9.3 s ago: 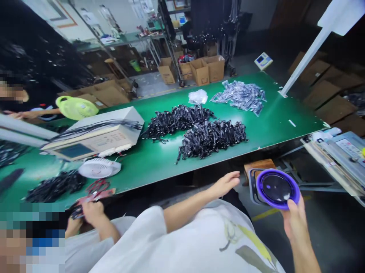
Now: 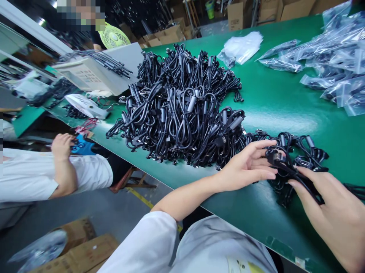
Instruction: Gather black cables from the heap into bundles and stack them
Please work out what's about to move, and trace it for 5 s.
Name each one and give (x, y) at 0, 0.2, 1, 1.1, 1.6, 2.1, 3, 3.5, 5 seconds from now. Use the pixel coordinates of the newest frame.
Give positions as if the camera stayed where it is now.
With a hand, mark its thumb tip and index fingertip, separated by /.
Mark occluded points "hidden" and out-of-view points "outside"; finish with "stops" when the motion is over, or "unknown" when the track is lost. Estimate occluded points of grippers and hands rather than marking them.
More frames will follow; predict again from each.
bundle of coiled black cables: (291, 171) (287, 174) (286, 188) (284, 189) (291, 182) (290, 193) (287, 195) (289, 195) (332, 180)
left hand: (278, 179)/(278, 145) (275, 174)/(276, 149) (285, 201)/(286, 178) (285, 203)/(283, 178) (278, 174)/(275, 156) (282, 185)/(280, 163) (278, 176)/(272, 161) (274, 171)/(272, 162) (302, 220)/(284, 206)

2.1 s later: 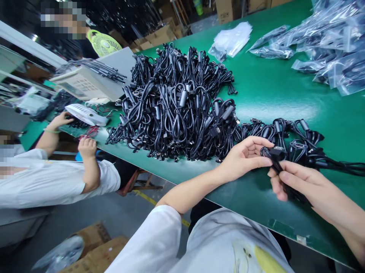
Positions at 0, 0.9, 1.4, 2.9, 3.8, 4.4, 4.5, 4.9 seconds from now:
bundle of coiled black cables: (284, 173) (282, 175) (284, 174) (323, 156) (319, 161) outside outside (287, 170)
left hand: (275, 165)/(273, 145) (271, 158)/(266, 146) (267, 153)/(266, 146) (296, 196)/(281, 187) (288, 180)/(291, 202) (289, 187)/(296, 185) (290, 187)/(296, 186) (281, 169)/(265, 156)
right hand: (278, 170)/(272, 179) (277, 167)/(269, 174) (277, 167)/(270, 175) (293, 165)/(302, 160) (300, 159)/(303, 164) (349, 170)/(343, 166) (351, 172)/(346, 169) (295, 185)/(287, 173)

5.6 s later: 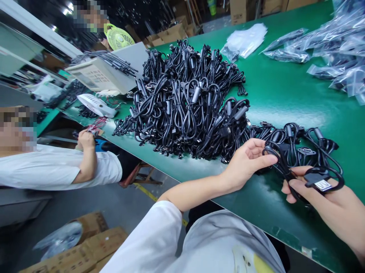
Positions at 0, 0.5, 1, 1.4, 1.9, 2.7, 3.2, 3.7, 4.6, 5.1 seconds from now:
bundle of coiled black cables: (297, 174) (301, 175) (292, 180) (297, 181) (328, 178) (341, 179) (344, 182) (346, 181) (322, 183) (324, 187)
left hand: (282, 160)/(268, 149) (282, 163)/(271, 146) (279, 157)/(288, 141) (281, 159)/(293, 143) (297, 181)/(299, 170) (307, 205)/(295, 190) (304, 207)/(296, 193) (304, 205)/(297, 193) (306, 214)/(303, 193) (288, 175)/(273, 172)
right hand: (292, 182)/(289, 177) (294, 185)/(286, 175) (296, 190)/(291, 170) (285, 190)/(275, 181) (319, 171)/(305, 169) (314, 170)/(329, 188) unknown

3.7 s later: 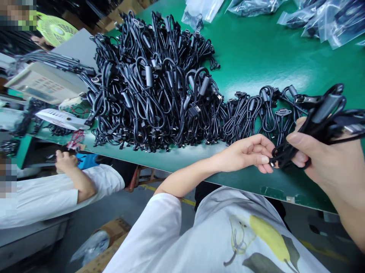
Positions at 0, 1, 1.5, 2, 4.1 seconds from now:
bundle of coiled black cables: (313, 129) (293, 137) (293, 140) (294, 144) (300, 160)
coiled black cable: hidden hidden (226, 123) (213, 125) (220, 126)
left hand: (276, 162)/(274, 153) (279, 169)/(279, 152) (258, 138)/(247, 139) (241, 131)/(241, 132) (239, 127)/(244, 141)

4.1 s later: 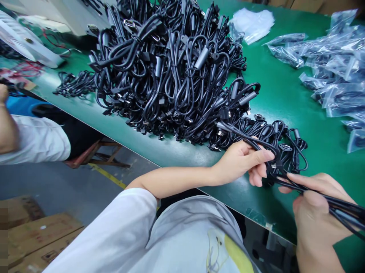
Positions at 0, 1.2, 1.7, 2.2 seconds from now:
bundle of coiled black cables: (319, 199) hidden (337, 232) (312, 227)
coiled black cable: (250, 141) (254, 149) (255, 155) (254, 166)
left hand: (280, 151)/(266, 163) (277, 163)/(272, 156) (278, 174)/(272, 163) (282, 198)/(267, 180)

